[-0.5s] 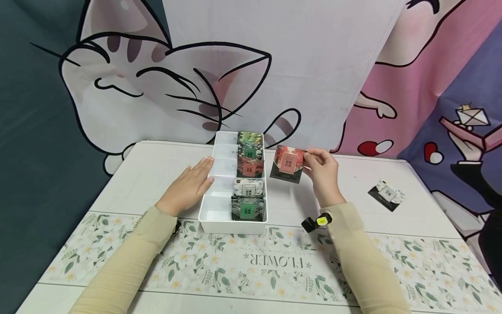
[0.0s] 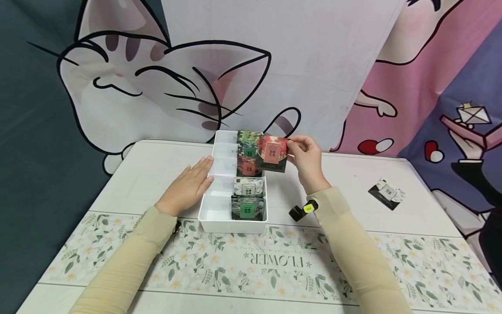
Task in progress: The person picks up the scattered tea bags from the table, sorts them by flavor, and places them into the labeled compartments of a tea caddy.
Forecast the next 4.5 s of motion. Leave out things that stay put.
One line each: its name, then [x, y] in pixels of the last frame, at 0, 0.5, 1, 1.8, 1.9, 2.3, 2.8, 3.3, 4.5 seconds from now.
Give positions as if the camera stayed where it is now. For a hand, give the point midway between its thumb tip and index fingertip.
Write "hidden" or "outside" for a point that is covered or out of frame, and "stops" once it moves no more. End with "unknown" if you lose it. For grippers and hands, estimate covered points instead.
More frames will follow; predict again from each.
red and black tea bag: [271, 154] [257, 148] [251, 153] [250, 168] stops
right hand: [288, 140] [273, 137] [263, 145] [264, 157] [265, 158] [279, 160] [307, 163] [340, 166] [391, 178]

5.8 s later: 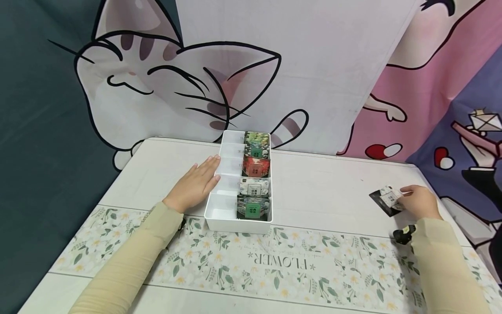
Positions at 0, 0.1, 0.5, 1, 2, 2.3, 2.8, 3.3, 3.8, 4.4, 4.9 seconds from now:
white and black tea bag: [387, 201] [386, 201] [382, 199] [376, 193] [360, 182] [355, 181] [340, 176] [329, 168] [321, 158] [313, 148] [300, 143]
right hand: [405, 197] [404, 197] [400, 194] [389, 182] [369, 170] [364, 168] [350, 164] [341, 157] [335, 149] [330, 140] [317, 134]

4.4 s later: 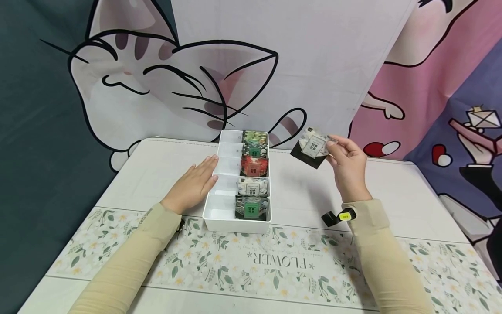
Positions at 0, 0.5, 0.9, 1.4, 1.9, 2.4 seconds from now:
white and black tea bag: [311, 147] [298, 143] [283, 146] [266, 158] [259, 172] hidden
right hand: [328, 138] [315, 133] [299, 137] [281, 148] [271, 159] unknown

